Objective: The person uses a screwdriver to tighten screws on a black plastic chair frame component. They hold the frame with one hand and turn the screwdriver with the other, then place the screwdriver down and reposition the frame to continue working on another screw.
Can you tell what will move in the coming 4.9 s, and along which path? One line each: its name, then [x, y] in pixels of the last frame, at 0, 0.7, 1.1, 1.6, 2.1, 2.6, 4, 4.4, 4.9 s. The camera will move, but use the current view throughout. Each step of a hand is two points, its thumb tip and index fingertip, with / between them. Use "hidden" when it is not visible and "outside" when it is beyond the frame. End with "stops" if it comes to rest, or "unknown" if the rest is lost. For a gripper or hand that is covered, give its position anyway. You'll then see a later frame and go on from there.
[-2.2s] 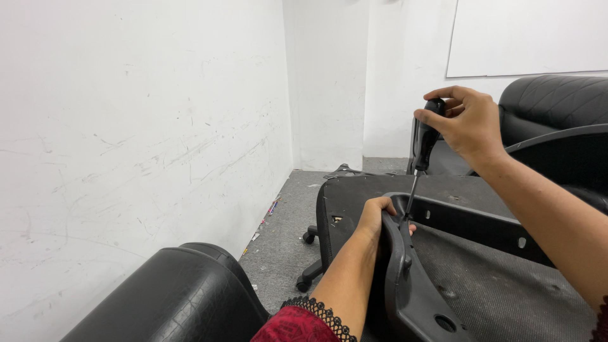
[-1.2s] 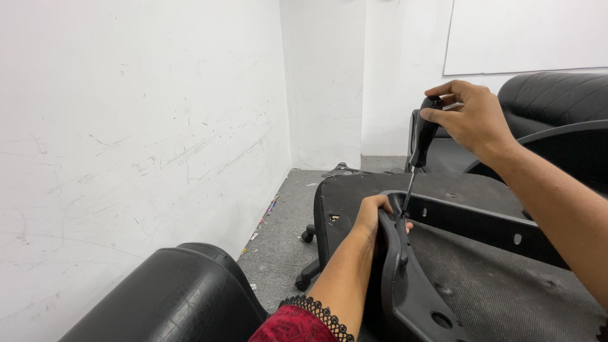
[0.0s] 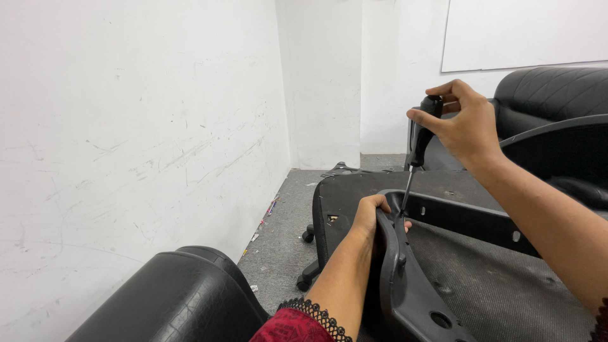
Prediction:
black-handled screwdriver: [419, 149] [414, 148] [405, 150] [416, 149] [424, 149] [419, 147] [417, 147] [412, 148] [403, 147]
right hand: [411, 117]/[431, 100] [408, 118]/[420, 101] [407, 114]/[411, 87] [416, 113]/[426, 100] [419, 116]/[433, 98] [417, 112]/[427, 99] [411, 137]/[422, 91] [404, 133]/[416, 94] [402, 124]/[399, 96]

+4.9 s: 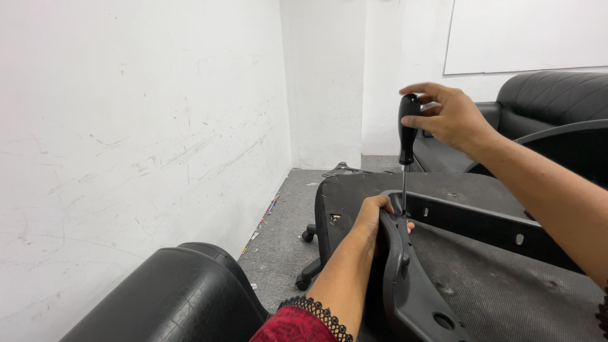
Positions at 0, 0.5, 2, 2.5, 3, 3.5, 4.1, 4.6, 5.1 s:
left hand: [391, 206]/[404, 213] [391, 207]/[403, 214] [391, 208]/[382, 192] stops
right hand: [405, 126]/[403, 97] [414, 118]/[417, 98] [413, 118]/[411, 101] [403, 122]/[406, 101] [415, 118]/[408, 100] [410, 125]/[413, 103] [411, 119]/[416, 100] [407, 115]/[405, 98] [409, 114]/[407, 94]

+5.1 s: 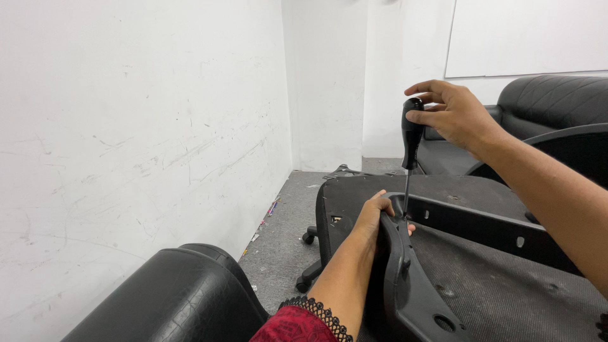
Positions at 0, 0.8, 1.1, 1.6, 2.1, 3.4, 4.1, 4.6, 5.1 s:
right hand: [411, 117]/[409, 97] [420, 114]/[413, 103] [397, 127]/[403, 105] [406, 123]/[408, 99] [409, 106]/[406, 93] [402, 110]/[402, 97] [411, 106]/[408, 97] [404, 108]/[406, 99] [395, 114]/[402, 103]

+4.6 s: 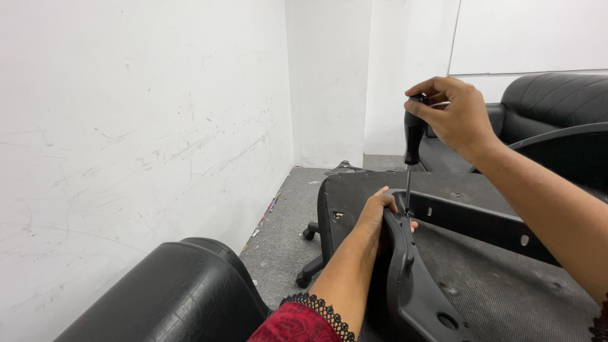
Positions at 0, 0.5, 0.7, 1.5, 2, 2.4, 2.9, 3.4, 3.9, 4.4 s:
black-handled screwdriver: [412, 148] [413, 150] [414, 149] [415, 148] [414, 149] [418, 149] [413, 148] [414, 148] [415, 148] [435, 147]
right hand: [409, 107]/[411, 98] [399, 113]/[407, 101] [414, 109]/[411, 95] [404, 112]/[413, 99] [409, 109]/[416, 101] [415, 107]/[422, 101] [415, 109]/[412, 96] [414, 110]/[415, 96] [405, 138]/[412, 92] [430, 135]/[446, 90]

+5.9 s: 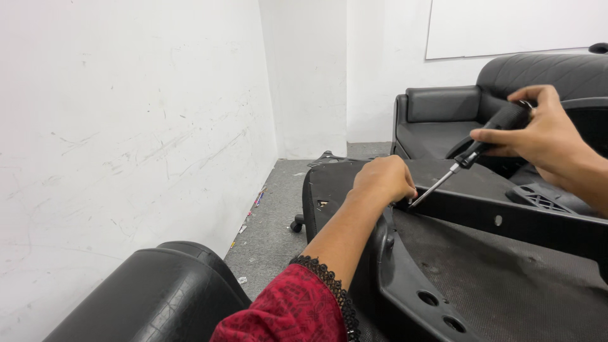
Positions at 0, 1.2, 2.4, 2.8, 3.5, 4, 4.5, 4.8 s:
black-handled screwdriver: [478, 148] [500, 259] stops
small screw: [411, 200] [532, 227] hidden hidden hidden hidden hidden hidden
left hand: [413, 197]/[413, 192] [518, 233]/[515, 231] outside outside outside outside outside outside
right hand: [482, 137]/[516, 99] [536, 235]/[536, 226] outside outside outside outside outside outside

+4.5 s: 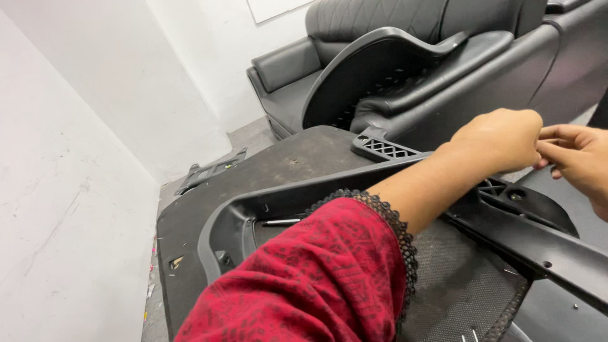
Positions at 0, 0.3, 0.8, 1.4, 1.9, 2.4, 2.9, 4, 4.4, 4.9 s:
black-handled screwdriver: [290, 221] [290, 221] [290, 221] [290, 221] [290, 221] [290, 221] [290, 221] [290, 221] [290, 221] [342, 164]
black plastic chair frame: [299, 198] [299, 198] [346, 174] [331, 135] [343, 128] [330, 140] [332, 116] [395, 50] [393, 53] [356, 42]
left hand: [538, 159]/[527, 145] [456, 97]/[456, 88] [268, 193]/[250, 172] [203, 172]/[220, 171] [231, 111]/[236, 125] [201, 123]/[221, 132] [212, 98]/[230, 113] [365, 79]/[358, 87] [358, 91]/[360, 95] [361, 155]/[340, 154]
right hand: [533, 143]/[528, 145] [469, 129]/[468, 123] [430, 174]/[433, 154] [405, 110]/[408, 114] [387, 36]/[403, 34] [382, 91]/[392, 102] [405, 159]/[404, 168] [439, 40]/[435, 42] [430, 29]/[421, 36] [415, 35]/[412, 41]

